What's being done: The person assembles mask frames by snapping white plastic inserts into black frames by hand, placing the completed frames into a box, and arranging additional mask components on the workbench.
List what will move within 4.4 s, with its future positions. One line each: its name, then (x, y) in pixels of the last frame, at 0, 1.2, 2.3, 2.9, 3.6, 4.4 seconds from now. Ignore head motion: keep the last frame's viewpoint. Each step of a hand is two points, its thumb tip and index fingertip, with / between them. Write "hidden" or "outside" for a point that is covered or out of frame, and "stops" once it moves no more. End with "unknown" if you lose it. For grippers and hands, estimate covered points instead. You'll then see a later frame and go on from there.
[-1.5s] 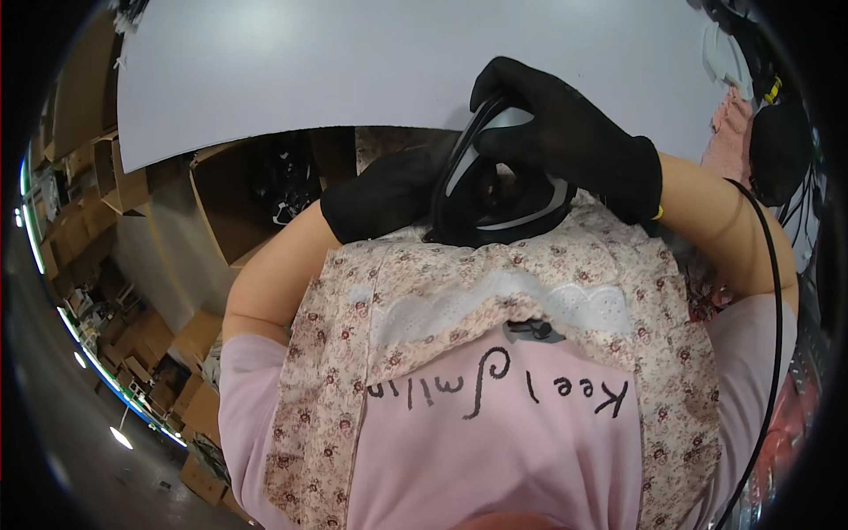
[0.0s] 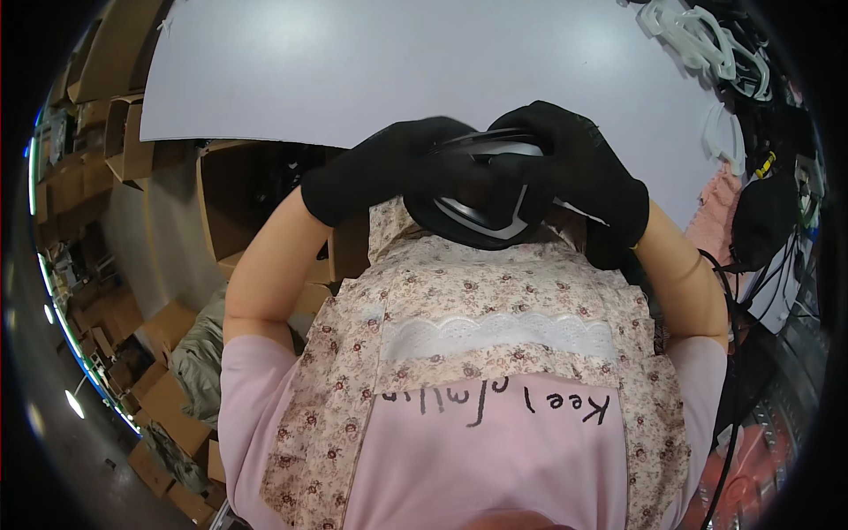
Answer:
black mask frame with white insert: (484, 189) (467, 215) (485, 130) (476, 133) (472, 133) (455, 102)
left hand: (462, 168)/(465, 140) (426, 167)/(462, 186) (461, 121)/(442, 82) (425, 104)/(434, 96) (400, 113)/(423, 100) (362, 123)/(389, 85)
right hand: (505, 165)/(499, 134) (489, 187)/(479, 99) (533, 132)/(519, 95) (559, 110)/(519, 97) (549, 104)/(513, 90) (516, 108)/(523, 60)

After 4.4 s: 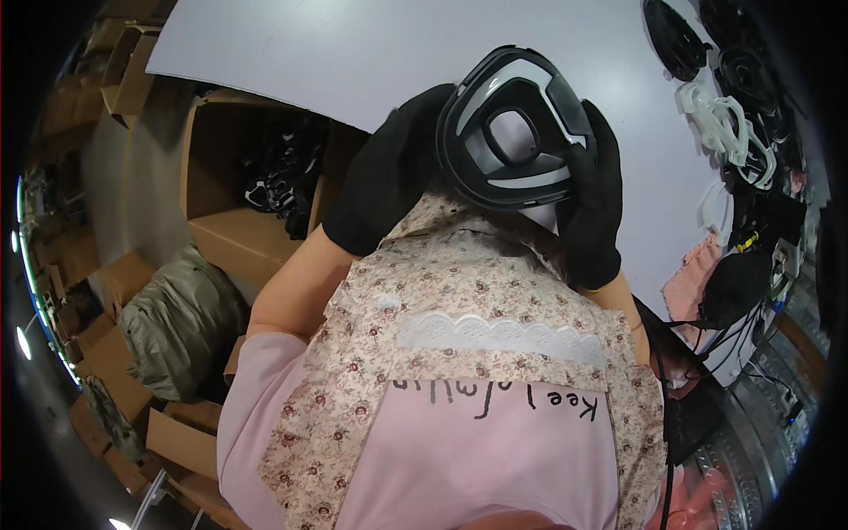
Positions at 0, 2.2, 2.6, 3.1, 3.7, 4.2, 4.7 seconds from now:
black mask frame with white insert: (514, 130) (277, 181) hidden hidden hidden hidden hidden
black mask frame: (676, 40) (659, 34) (585, 146) (584, 122) (558, 131) (567, 136) (567, 131)
white plastic insert: hidden hidden hidden (724, 122) (762, 95) (554, 114) (536, 114)
left hand: (424, 121)/(454, 90) (263, 185)/(261, 174) (449, 110)/(479, 59) (522, 70)/(526, 78) (529, 76)/(531, 88) (538, 64)/(533, 92) (535, 110)/(538, 86)
right hand: (567, 153)/(580, 110) (619, 76)/(639, 49) (559, 192)/(577, 161) (733, 122)/(743, 124) unknown

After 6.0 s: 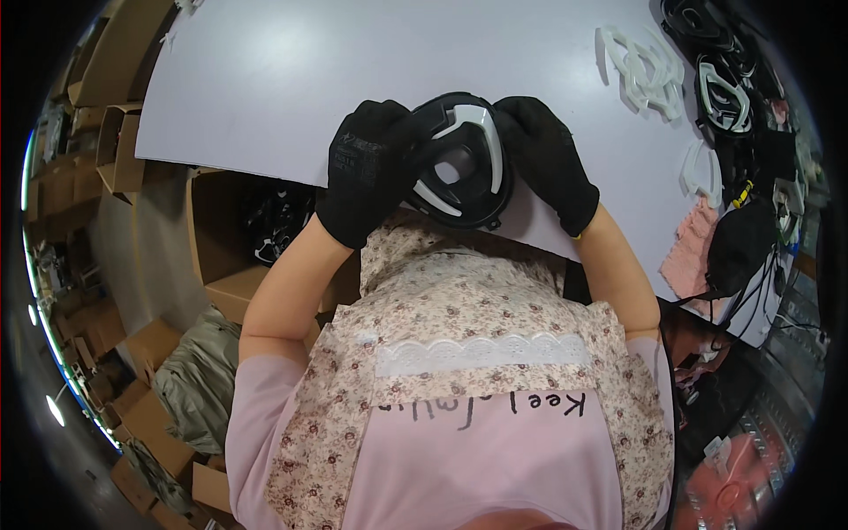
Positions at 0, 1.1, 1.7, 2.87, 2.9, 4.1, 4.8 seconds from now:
black mask frame: (457, 162) (431, 174) (444, 181) (442, 231) (442, 232) (455, 239) (464, 161)
white plastic insert: (457, 143) (428, 151) (441, 164) (458, 230) (457, 231) (471, 253) (464, 201)
left hand: (424, 149)/(436, 119) (396, 155)/(412, 136) (411, 169)/(399, 134) (430, 208)/(433, 180) (428, 211)/(435, 182) (433, 216)/(442, 187) (420, 188)/(418, 154)
right hand: (497, 123)/(498, 120) (449, 122)/(470, 115) (463, 145)/(469, 114) (474, 205)/(473, 168) (475, 201)/(474, 162) (472, 210)/(468, 207) (495, 188)/(493, 160)

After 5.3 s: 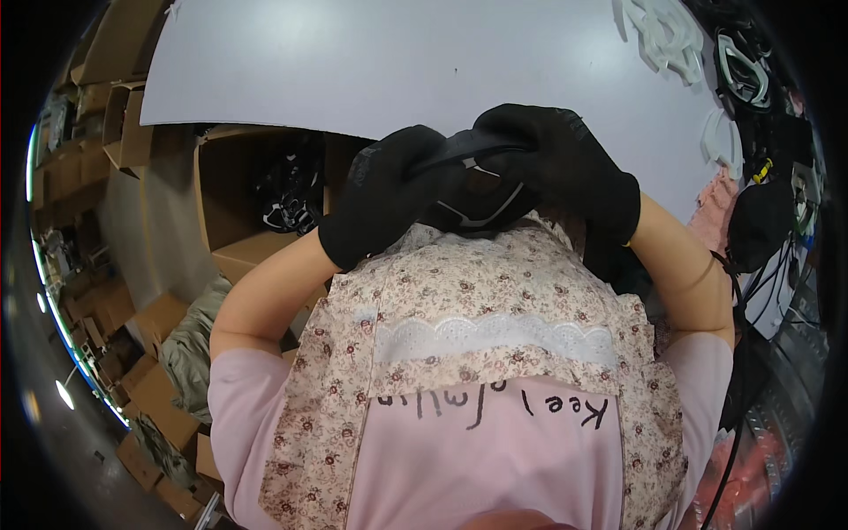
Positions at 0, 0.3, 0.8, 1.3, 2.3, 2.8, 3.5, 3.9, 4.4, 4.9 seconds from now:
black mask frame: (473, 183) (470, 173) (472, 152) (458, 193) (423, 190) (287, 193) hidden hidden hidden hidden
white plastic insert: (484, 212) (479, 206) (490, 185) (481, 211) (447, 191) hidden hidden hidden hidden hidden
black mask frame: (745, 73) (745, 73) (745, 73) (745, 73) (745, 73) (745, 73) (651, 17) (593, 19) (591, 43) (624, 96)
white plastic insert: (743, 70) (743, 70) (743, 70) (743, 70) (743, 70) (743, 70) (654, 21) (602, 38) (677, 83) (720, 141)
bunch of white plastic inserts: (664, 34) (664, 34) (664, 34) (664, 34) (664, 34) (664, 34) outside (494, 27) (364, 46) (364, 46)
left hand: (451, 175)/(442, 156) (442, 159)/(444, 152) (429, 114)/(421, 74) (425, 168)/(438, 158) (384, 180)/(385, 152) (249, 191)/(253, 171) outside (480, 3)/outside (543, 72)/(569, 54) (596, 130)/(613, 106)
right hand: (488, 170)/(482, 139) (478, 155)/(474, 113) (508, 128)/(495, 110) (485, 156)/(486, 127) (439, 145)/(431, 86) (645, 57)/(664, 39) (655, 41)/(676, 26) (619, 54)/(629, 30) (698, 103)/(701, 84) (702, 131)/(726, 119)

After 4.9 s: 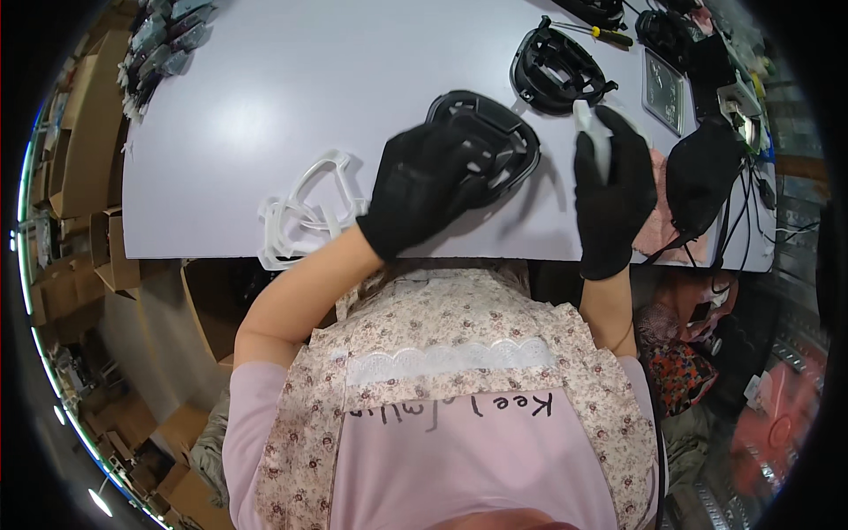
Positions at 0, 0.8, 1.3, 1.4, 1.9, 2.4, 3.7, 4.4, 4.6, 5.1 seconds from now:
black mask frame: (482, 146) (459, 184) (458, 218) (457, 218) (465, 224) (463, 227) (420, 250) (417, 183) (411, 203) (420, 263)
white plastic insert: (592, 135) (560, 170) (456, 187) (455, 189) (467, 200) (468, 205) (432, 262) (424, 217) (409, 234) (434, 290)
left hand: (479, 184)/(484, 156) (418, 169)/(427, 139) (404, 186)/(411, 160) (411, 188)/(417, 159) (446, 203)/(449, 171) (446, 201)/(440, 161) (402, 243)/(408, 196) (375, 208)/(367, 176) (374, 217)/(376, 185) (392, 245)/(399, 225)
right hand: (579, 133)/(598, 105) (584, 166)/(590, 146) (492, 183)/(496, 166) (490, 186)/(493, 169) (504, 202)/(501, 172) (503, 207)/(511, 173) (438, 234)/(433, 191) (462, 208)/(451, 184) (458, 210)/(467, 153) (421, 231)/(418, 212)

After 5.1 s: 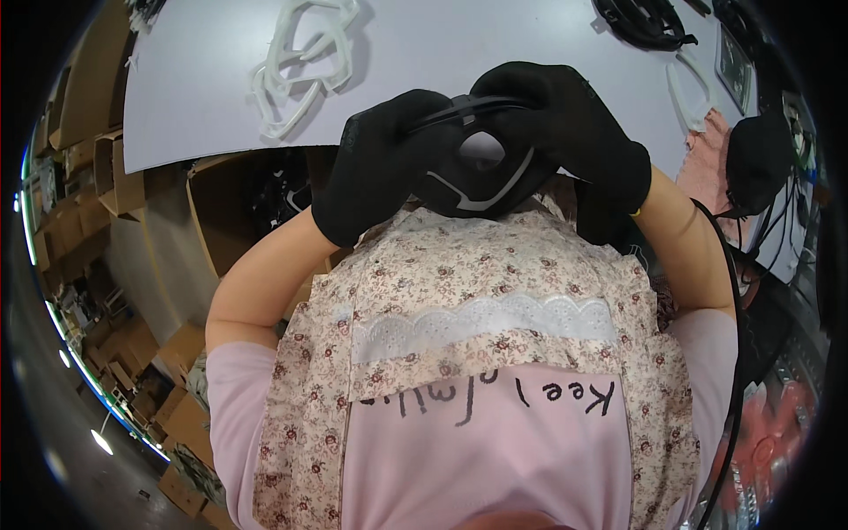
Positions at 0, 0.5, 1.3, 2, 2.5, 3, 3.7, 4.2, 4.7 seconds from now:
black mask frame: (481, 156) (462, 89) (274, 120) hidden hidden hidden hidden hidden hidden
white plastic insert: (493, 192) (461, 127) (305, 135) hidden hidden hidden hidden hidden hidden
black mask frame: (641, 17) (641, 17) (641, 17) outside (514, 42) (514, 42) (514, 42) (514, 42) (507, 52)
bunch of white plastic inserts: (302, 64) (302, 64) (302, 64) (302, 64) (306, 17) (321, 4) stops
white plastic insert: hidden hidden hidden hidden hidden (397, 14) (401, 75) (465, 53) (479, 34)
left hand: (445, 133)/(453, 114) (392, 91)/(422, 77) (235, 163)/(246, 140) (309, 134)/(291, 101) (296, 88)/(291, 66) (389, 93)/(406, 71) outside/(389, 25) (376, 20)/(388, 25) (408, 49)/(414, 30)
right hand: (488, 119)/(481, 101) (519, 126)/(504, 60) (522, 101)/(505, 47) (630, 32)/(646, 15) (606, 69)/(626, 37) (460, 43)/(444, 19) (447, 72)/(432, 30) (497, 43)/(483, 25) (535, 30)/(520, 22)

